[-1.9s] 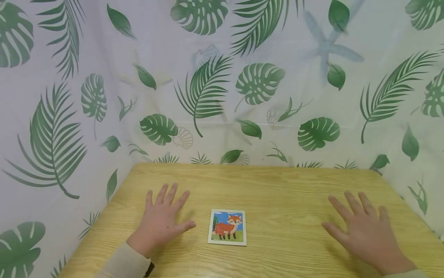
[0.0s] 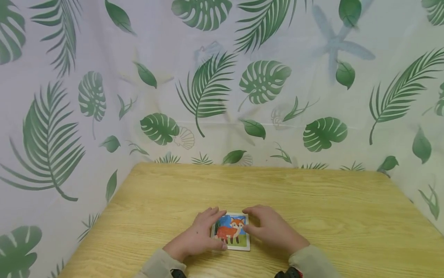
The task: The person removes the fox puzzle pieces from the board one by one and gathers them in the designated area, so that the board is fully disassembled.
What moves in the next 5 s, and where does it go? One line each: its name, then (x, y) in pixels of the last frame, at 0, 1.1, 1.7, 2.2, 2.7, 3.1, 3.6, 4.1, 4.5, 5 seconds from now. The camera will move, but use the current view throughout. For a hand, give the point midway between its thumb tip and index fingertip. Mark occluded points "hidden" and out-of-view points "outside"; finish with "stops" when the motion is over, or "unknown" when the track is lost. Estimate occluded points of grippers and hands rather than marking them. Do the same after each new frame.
puzzle piece with fox ear and face: (240, 222) (240, 222) (239, 223) (239, 223) (240, 221) (241, 221) (240, 221) (266, 219) (294, 221) (311, 222)
left hand: (233, 220) (238, 226) stops
right hand: (247, 212) (247, 218) (246, 218) (246, 216) (245, 215) (244, 213) (248, 208) (270, 208) (293, 209) (306, 209)

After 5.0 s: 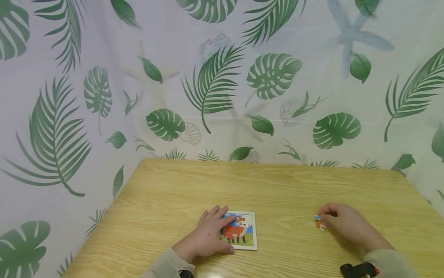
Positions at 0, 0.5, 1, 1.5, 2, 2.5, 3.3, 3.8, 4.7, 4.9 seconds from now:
right hand: (315, 209) (316, 211) (316, 210) (306, 207) (274, 210) (254, 212) (247, 214) (245, 213) (245, 208) (246, 207)

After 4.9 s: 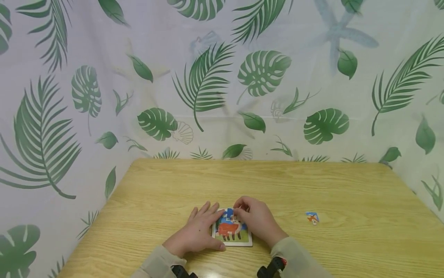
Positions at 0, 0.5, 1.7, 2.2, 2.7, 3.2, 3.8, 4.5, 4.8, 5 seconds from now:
blue and orange puzzle piece: (231, 213) (241, 214) (285, 213) (290, 215) stops
right hand: (240, 203) (249, 204) (288, 203) (293, 203) (293, 206) (294, 207) (293, 203) (282, 201) (265, 205) (254, 206)

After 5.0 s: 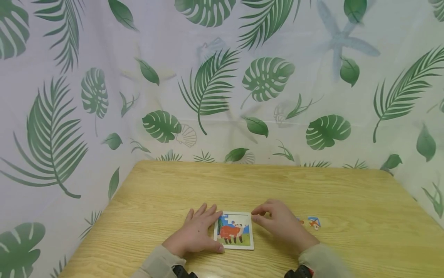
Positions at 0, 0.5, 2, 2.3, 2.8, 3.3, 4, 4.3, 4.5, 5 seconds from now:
blue and green puzzle piece: (223, 220) (223, 220) (222, 219) (223, 219) (222, 218) (224, 218) (249, 218) (257, 217) (262, 217) (272, 216)
right hand: (256, 209) (239, 210) (231, 212) (230, 211) (230, 210) (233, 208) (255, 205) (261, 206) (266, 205) (274, 205)

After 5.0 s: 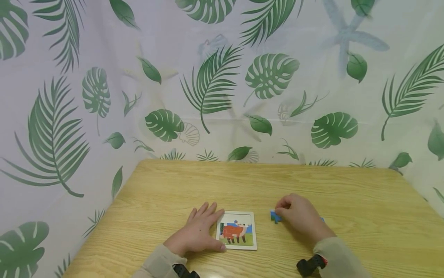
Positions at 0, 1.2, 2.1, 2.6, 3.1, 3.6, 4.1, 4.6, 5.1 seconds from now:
right hand: (278, 204) (282, 209) (282, 209) (282, 207) (278, 204) (273, 205) (264, 208) (254, 215) (253, 220)

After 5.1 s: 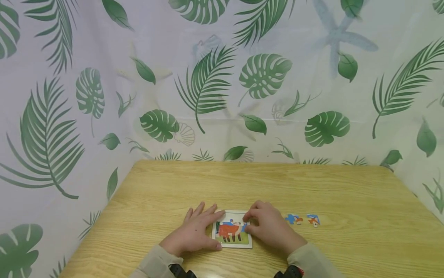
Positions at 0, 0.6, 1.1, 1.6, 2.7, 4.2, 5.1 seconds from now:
puzzle piece with fox chest and sky: (242, 228) (242, 228) (241, 228) (241, 227) (253, 222) (304, 228) (317, 232)
right hand: (249, 218) (249, 219) (248, 219) (248, 218) (260, 211) (306, 218) (318, 221)

